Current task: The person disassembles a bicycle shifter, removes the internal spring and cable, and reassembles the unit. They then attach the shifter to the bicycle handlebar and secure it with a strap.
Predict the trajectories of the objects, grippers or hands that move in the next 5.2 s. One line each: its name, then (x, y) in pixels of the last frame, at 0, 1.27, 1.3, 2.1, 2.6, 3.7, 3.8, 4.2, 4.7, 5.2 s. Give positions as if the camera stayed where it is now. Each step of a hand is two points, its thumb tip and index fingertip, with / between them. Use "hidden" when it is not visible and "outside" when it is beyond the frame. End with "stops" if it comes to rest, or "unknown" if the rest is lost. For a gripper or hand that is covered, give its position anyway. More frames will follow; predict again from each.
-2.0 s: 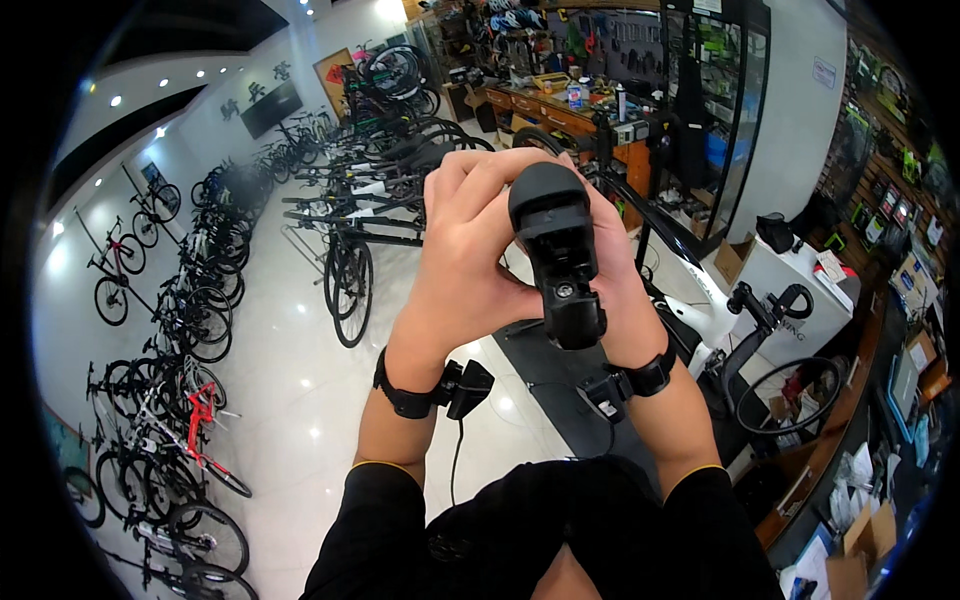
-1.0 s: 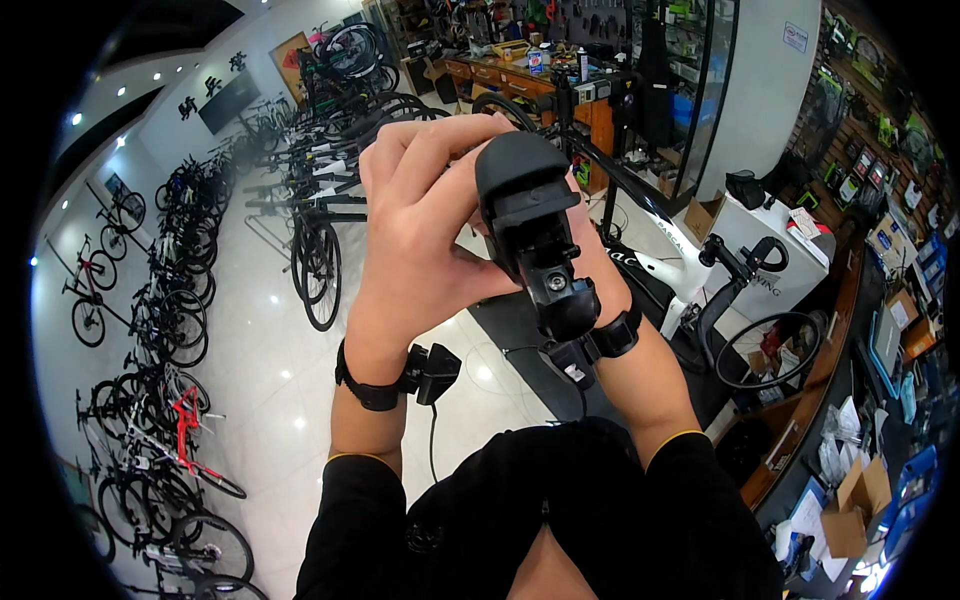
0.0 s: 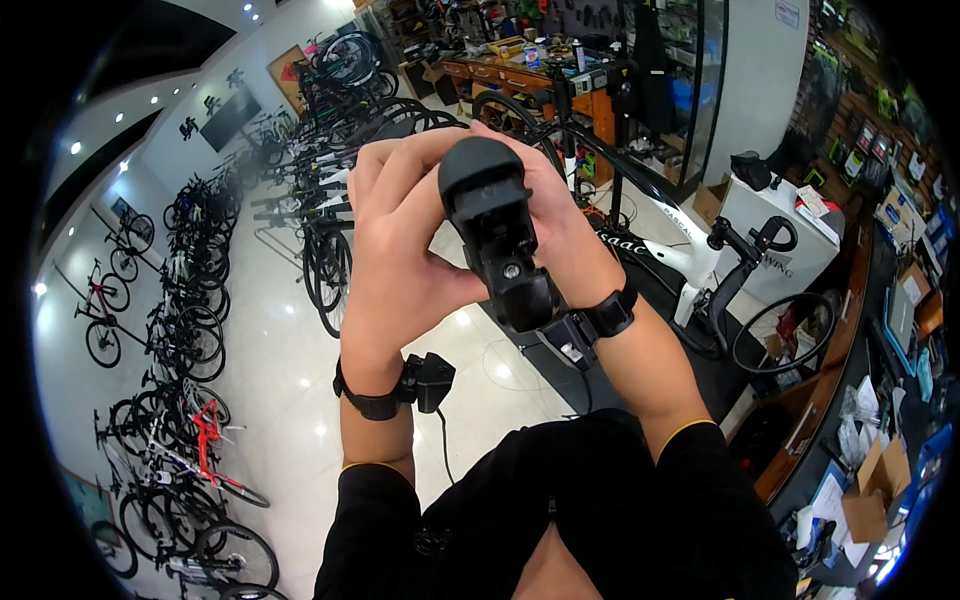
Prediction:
black bicycle brake/shift lever: (495, 228) (485, 242) (486, 242) (479, 240) (500, 219) (504, 195) (507, 195) (503, 211) (346, 207) (385, 215)
thin steel shifter cable: hidden hidden hidden hidden hidden hidden hidden hidden (527, 136) (479, 284)
left hand: (520, 256)/(498, 158) (515, 259)/(494, 169) (515, 258)/(494, 168) (511, 256)/(491, 170) (515, 248)/(501, 168) (491, 241)/(484, 158) (495, 243)/(488, 160) (513, 250)/(491, 169) (393, 250)/(348, 196) (413, 252)/(377, 195)
right hand: (491, 124)/(471, 149) (474, 137)/(477, 160) (476, 138)/(475, 159) (477, 147)/(466, 163) (493, 146)/(472, 168) (482, 142)/(485, 171) (482, 141)/(488, 170) (483, 127)/(495, 152) (573, 125)/(581, 125) (509, 365)/(550, 292)

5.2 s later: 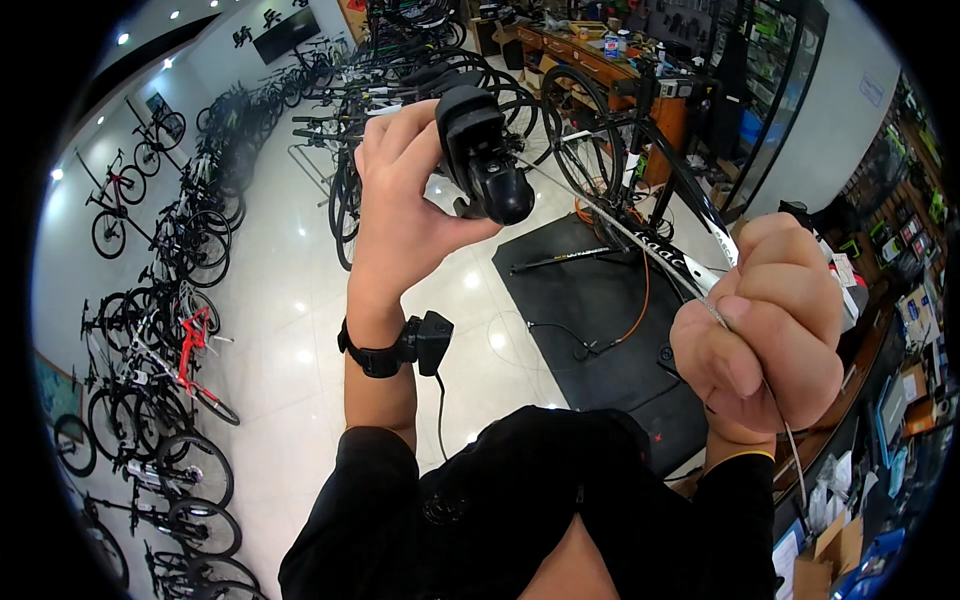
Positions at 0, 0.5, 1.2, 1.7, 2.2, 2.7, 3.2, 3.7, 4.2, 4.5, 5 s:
black bicycle brake/shift lever: (480, 153) (486, 152) (500, 115) (505, 137) (544, 142) (565, 119) (571, 149) (593, 160) (581, 158) (595, 164) (634, 167)
thin steel shifter cable: (667, 267) (682, 306) (713, 331) (710, 334) (743, 329) (789, 290) (783, 322) (786, 330) (781, 330) (753, 295) (794, 297)
left hand: (497, 202)/(481, 129) (514, 188)/(487, 116) (520, 150)/(491, 55) (529, 153)/(505, 42) (552, 162)/(535, 55) (566, 162)/(552, 74) (570, 167)/(552, 67) (572, 177)/(547, 80) (569, 183)/(555, 81) (577, 174)/(569, 76) (601, 162)/(589, 82)
right hand: (690, 366)/(733, 299) (727, 470)/(759, 367) (706, 505)/(769, 411) (705, 506)/(773, 418) (729, 482)/(800, 384) (766, 358)/(826, 308) (778, 435)/(828, 344) (807, 481)/(842, 376) (778, 510)/(838, 373) (696, 450)/(776, 284) (730, 382)/(782, 219)

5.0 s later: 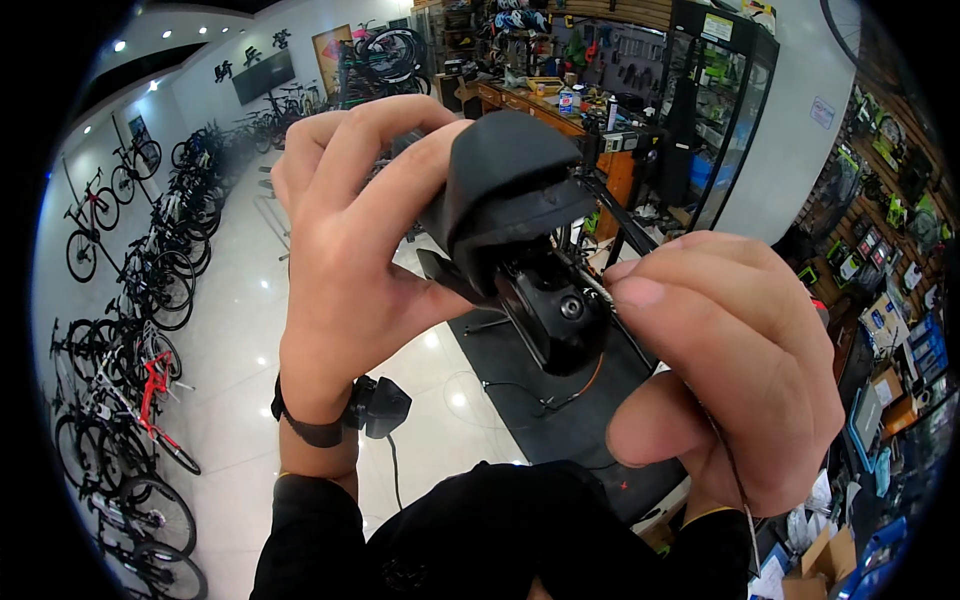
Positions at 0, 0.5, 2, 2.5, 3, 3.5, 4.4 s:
black bicycle brake/shift lever: (518, 234) (500, 233) (466, 165) (273, 13) outside hidden hidden
thin steel shifter cable: (660, 360) (585, 298) (625, 275) (577, 66) hidden hidden hidden
left hand: (487, 232)/(467, 154) (502, 241)/(478, 148) (417, 187)/(410, 98) (250, 58)/outside unknown
right hand: (589, 454)/(641, 276) (541, 435)/(610, 303) (590, 372)/(620, 190) (302, 344)/outside unknown

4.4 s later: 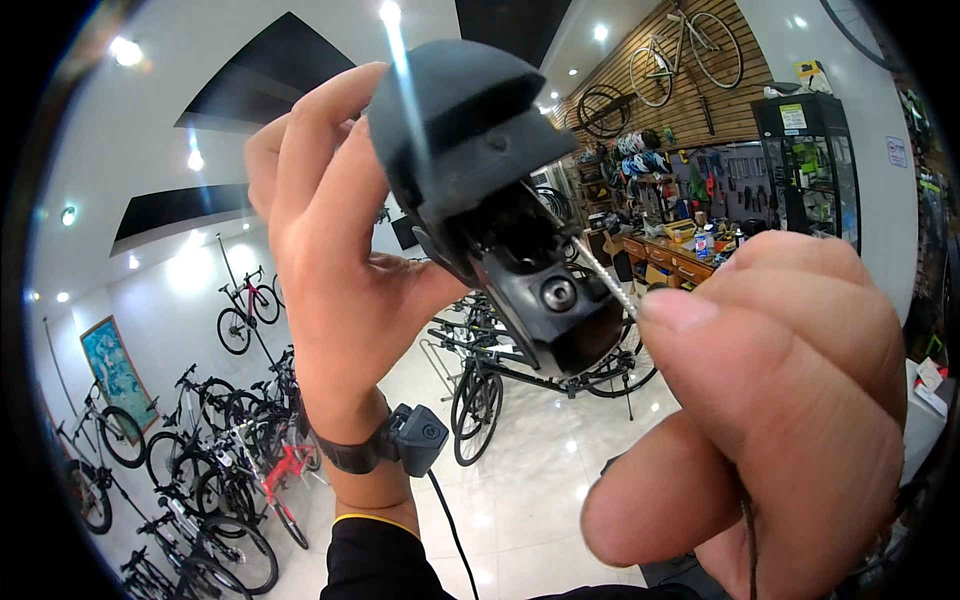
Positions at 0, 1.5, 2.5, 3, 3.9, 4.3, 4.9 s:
black bicycle brake/shift lever: (487, 202) (555, 213) (558, 255) (557, 352) (369, 523) (356, 572) outside
thin steel shifter cable: (630, 309) (714, 269) (653, 335) (601, 396) (359, 491) (336, 528) outside
left hand: (481, 206)/(423, 103) (522, 277)/(481, 160) (539, 276)/(503, 186) (542, 366)/(520, 306) (374, 549)/(349, 520) (374, 594)/(336, 572) outside
right hand: (605, 442)/(668, 303) (745, 338)/(706, 231) (623, 475)/(688, 325) (575, 454)/(609, 393) (355, 493)/(362, 492) (335, 534)/(336, 534) outside

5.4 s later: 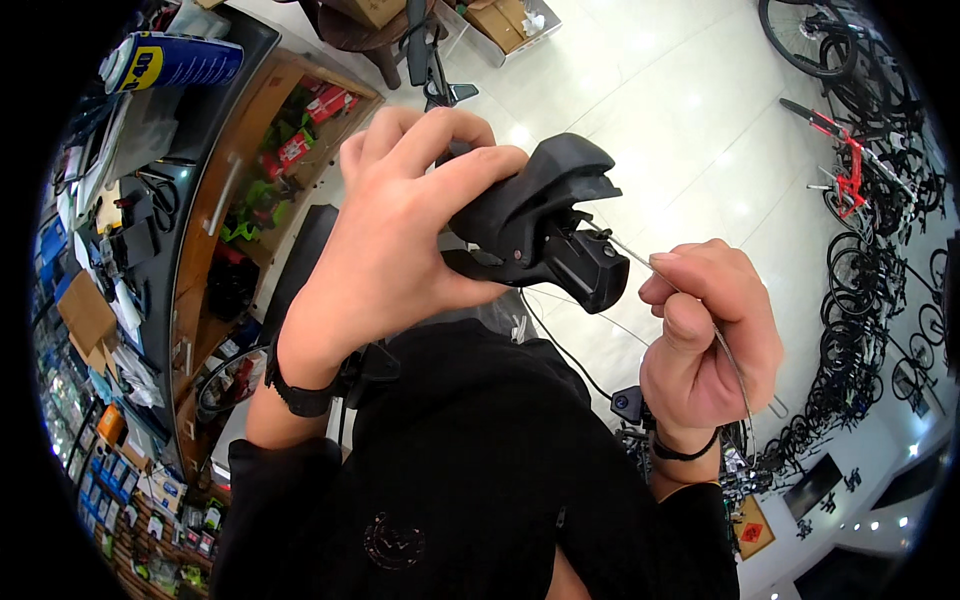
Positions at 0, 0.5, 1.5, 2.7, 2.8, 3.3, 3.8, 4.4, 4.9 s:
black bicycle brake/shift lever: (540, 219) (586, 210) (589, 219) (570, 247) (575, 249) (594, 255) (592, 251) (605, 240) (609, 243)
thin steel shifter cable: (696, 303) (753, 296) (738, 302) (706, 357) (706, 358) (728, 353) (727, 350) (718, 322) (711, 307)
left hand: (491, 263)/(503, 169) (525, 253)/(562, 155) (526, 254)/(553, 156) (563, 264)/(573, 178) (564, 264)/(574, 178) (560, 269)/(580, 193) (541, 273)/(570, 186) (536, 275)/(568, 168) (542, 285)/(581, 177)
right hand: (633, 304)/(657, 258) (713, 279)/(711, 246) (682, 317)/(719, 270) (652, 427)/(707, 321) (652, 424)/(708, 320) (690, 378)/(703, 306) (709, 397)/(687, 270) (723, 342)/(679, 247) (737, 323)/(695, 248)

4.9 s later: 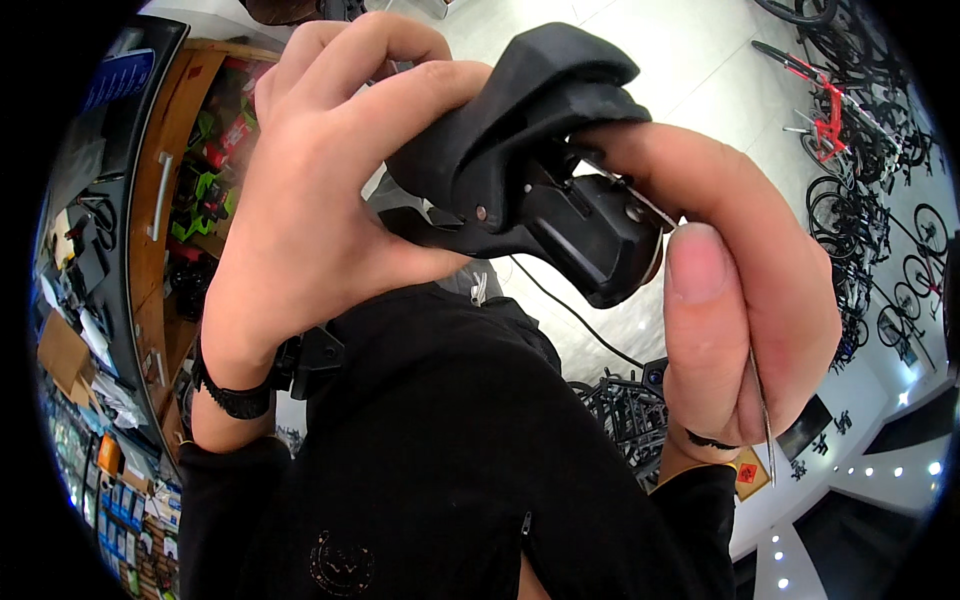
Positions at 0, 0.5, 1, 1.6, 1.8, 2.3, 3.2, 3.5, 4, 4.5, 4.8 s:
black bicycle brake/shift lever: (525, 159) (529, 164) (549, 173) (464, 144) (383, 123) (141, 198) (394, 460) (433, 443) (436, 456) stops
thin steel shifter cable: (672, 223) (653, 232) (699, 240) (717, 345) (725, 336) (128, 200) (415, 475) (429, 473) (432, 488) stops
left hand: (447, 226)/(470, 77) (453, 217)/(464, 85) (467, 225)/(484, 89) (413, 201)/(398, 56) (330, 211)/(312, 49) (166, 282)/(86, 204) (450, 467)/(376, 482) (479, 452)/(420, 467) (478, 464)/(428, 477) (475, 465)/(414, 471) (476, 465)/(415, 472)
right hand: (719, 248)/(637, 138) (685, 226)/(641, 152) (730, 239)/(668, 164) (637, 270)/(657, 217) (611, 220)/(612, 168) unknown

